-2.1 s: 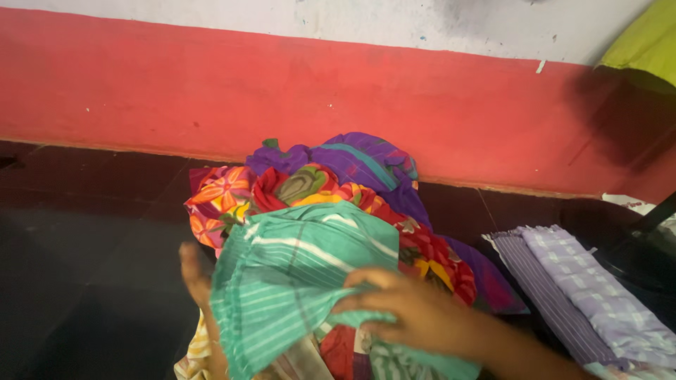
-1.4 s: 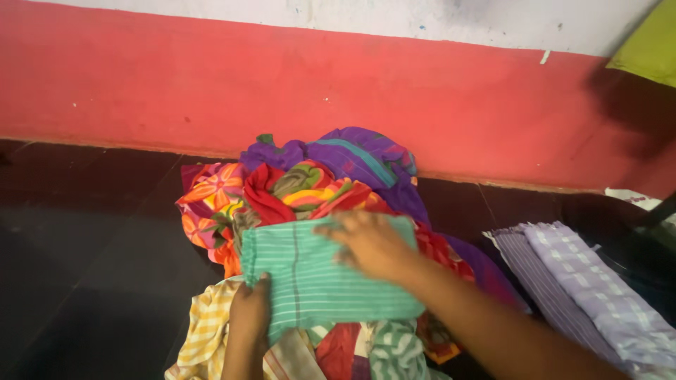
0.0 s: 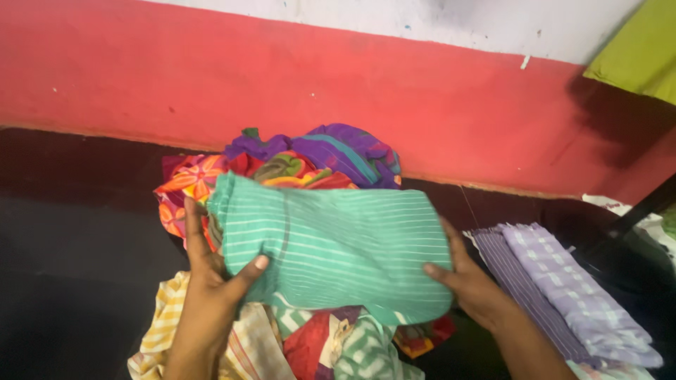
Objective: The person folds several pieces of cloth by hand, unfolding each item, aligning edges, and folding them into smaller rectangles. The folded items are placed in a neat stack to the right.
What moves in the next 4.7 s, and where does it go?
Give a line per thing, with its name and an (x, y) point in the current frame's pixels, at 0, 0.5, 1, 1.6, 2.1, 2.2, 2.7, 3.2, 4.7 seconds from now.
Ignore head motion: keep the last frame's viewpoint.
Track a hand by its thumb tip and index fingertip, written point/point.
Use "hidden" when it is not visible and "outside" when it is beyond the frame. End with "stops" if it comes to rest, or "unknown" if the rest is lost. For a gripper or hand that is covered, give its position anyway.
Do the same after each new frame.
teal striped towel: (333, 248) (350, 273) (365, 282) (595, 316) (652, 181) (632, 190) (567, 279) (645, 334) (645, 334)
red, purple and cream floral cloth: (320, 340) (320, 340) (320, 340) (320, 340) (320, 340) (320, 340) (341, 311) (338, 293) (500, 279)
left hand: (266, 261)/(197, 200) (244, 246)/(193, 202) (209, 264)/(93, 216) (321, 315)/(301, 261) (311, 315)/(305, 282) (311, 314)/(305, 280) (309, 318)/(312, 289) (264, 262)/(277, 250) (346, 270)/(358, 253)
right hand: (429, 260)/(438, 224) (458, 244)/(469, 212) (520, 255)/(555, 192) (559, 245)/(579, 191) outside outside (604, 320)/(647, 322) (506, 264)/(505, 245) (552, 234)/(514, 213)

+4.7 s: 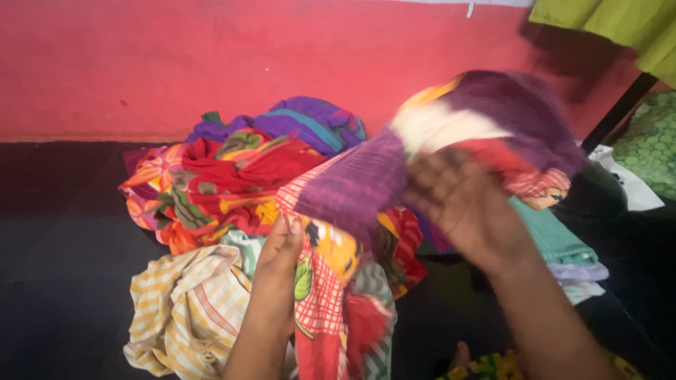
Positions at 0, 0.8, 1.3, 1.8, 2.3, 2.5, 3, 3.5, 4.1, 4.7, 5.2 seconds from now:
red, purple and cream floral cloth: (380, 179) (304, 266) (345, 257) (346, 236) (362, 254) (364, 242) (352, 257) (346, 237) (349, 261) (344, 238) (296, 249)
left hand: (303, 232)/(316, 216) (231, 221)/(248, 203) (342, 255)/(313, 215) (252, 219)/(236, 196) (199, 277)/(205, 251) (263, 228)/(294, 221) (324, 248)/(327, 232) (258, 236)/(258, 215) (281, 230)/(309, 228) (289, 231)/(279, 209) (234, 226)/(209, 199)
right hand: (489, 167)/(455, 153) (416, 197)/(403, 190) (367, 240)/(359, 239) (439, 188)/(437, 168) (508, 210)/(498, 187) (465, 176)/(410, 169) (372, 215)/(356, 202) (434, 186)/(429, 160) (400, 210)/(393, 201) (424, 186)/(435, 150) (349, 288)/(338, 247)

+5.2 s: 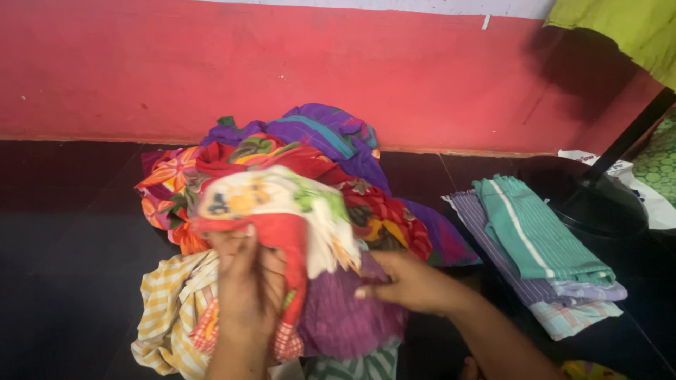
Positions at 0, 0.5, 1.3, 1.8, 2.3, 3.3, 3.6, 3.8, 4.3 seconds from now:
red, purple and cream floral cloth: (306, 253) (362, 274) (346, 268) (378, 232) (350, 246) (340, 237) (336, 240) (340, 295) (332, 270)
left hand: (247, 228)/(225, 201) (351, 274)/(347, 222) (340, 261)/(340, 241) (244, 237)/(243, 221) (180, 221)/(163, 204) (171, 221)/(174, 208) (152, 226)/(135, 217) (189, 260)/(182, 239) (285, 228)/(325, 225)
right hand: (357, 294)/(348, 252) (408, 220)/(403, 204) (437, 217)/(425, 204) (542, 156)/(535, 152) (512, 171)/(507, 175) (505, 175)/(496, 172) (534, 193)/(533, 197) (572, 238)/(566, 247) (421, 207)/(385, 212)

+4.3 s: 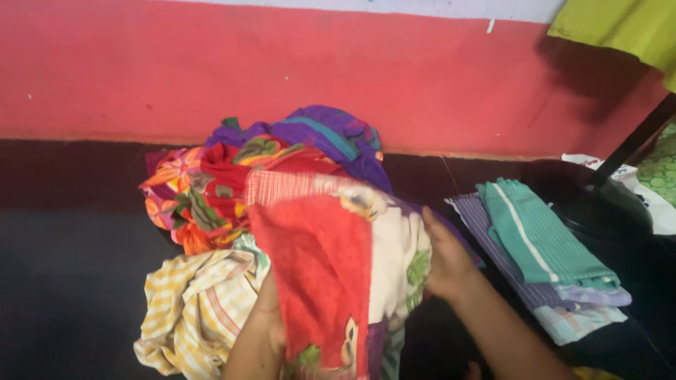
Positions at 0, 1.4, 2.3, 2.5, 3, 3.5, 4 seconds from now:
red, purple and cream floral cloth: (338, 269) (338, 207) (319, 237) (316, 216) (339, 242) (340, 221) (357, 249)
left hand: (292, 227)/(331, 224) (226, 221)/(212, 192) (236, 234)/(250, 225) (229, 230)/(252, 201) (218, 216)/(239, 212) (243, 222)/(244, 225) (230, 221)/(230, 228)
right hand: (427, 206)/(390, 212) (498, 179)/(526, 133) (459, 189)/(453, 165) (446, 201)/(456, 163) (482, 180)/(466, 170) (483, 185)/(486, 150) (494, 183)/(505, 141)

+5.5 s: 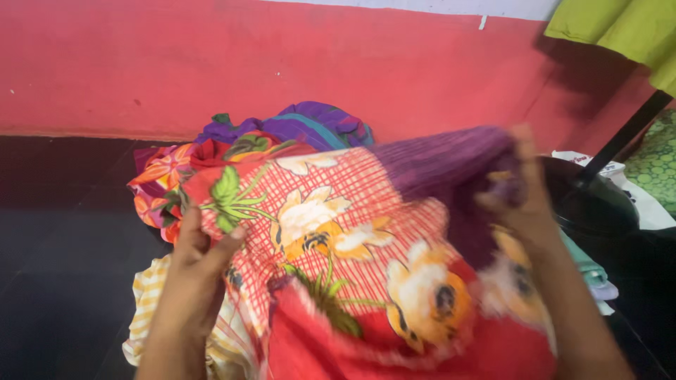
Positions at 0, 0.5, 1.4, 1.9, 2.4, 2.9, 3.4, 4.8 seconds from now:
red, purple and cream floral cloth: (364, 253) (358, 225) (353, 291) (360, 303) (377, 291) (369, 227) (349, 225) (326, 277)
left hand: (242, 236)/(211, 192) (388, 280)/(368, 219) (340, 246)/(328, 226) (358, 252)/(349, 234) (383, 238)/(371, 213) (382, 104)/(366, 99) (252, 169)/(236, 153) (322, 270)/(317, 253)
right hand: (477, 203)/(522, 130) (363, 276)/(377, 198) (392, 252)/(380, 215) (378, 288)/(374, 224) (385, 259)/(416, 190) (393, 256)/(378, 239) (441, 215)/(417, 213) (390, 233)/(380, 225)

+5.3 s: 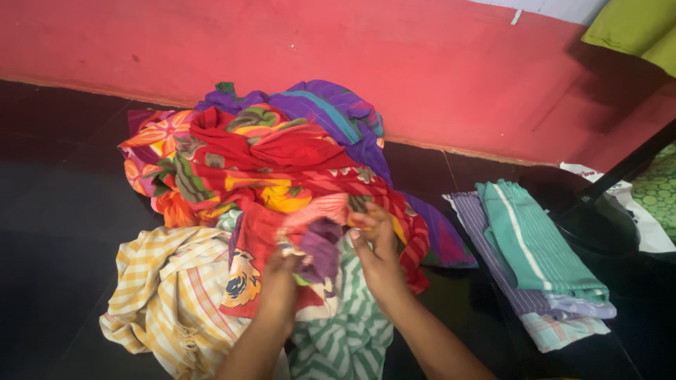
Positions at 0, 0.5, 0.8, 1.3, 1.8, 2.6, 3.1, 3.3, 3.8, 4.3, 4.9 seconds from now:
red, purple and cream floral cloth: (296, 256) (301, 266) (317, 267) (336, 271) (324, 265) (316, 252) (335, 272) (337, 293) (386, 246) (596, 205) (560, 254)
left hand: (296, 251)/(300, 246) (309, 267)/(323, 261) (300, 250)/(302, 242) (308, 271)/(315, 258) (298, 269)/(279, 249) (328, 265)/(322, 256) (340, 264)/(336, 240) (324, 257)/(312, 225) (310, 266)/(303, 233) (306, 280)/(301, 255) (308, 282)/(306, 255)
right hand: (352, 232)/(367, 204) (356, 249)/(346, 240) (366, 251)/(361, 241) (378, 240)/(396, 223) (331, 258)/(341, 222) (342, 254)/(333, 239) (347, 259)/(338, 246) (332, 282)/(319, 271) (410, 255)/(386, 234) (569, 241)/(575, 223) (500, 273)/(516, 240)

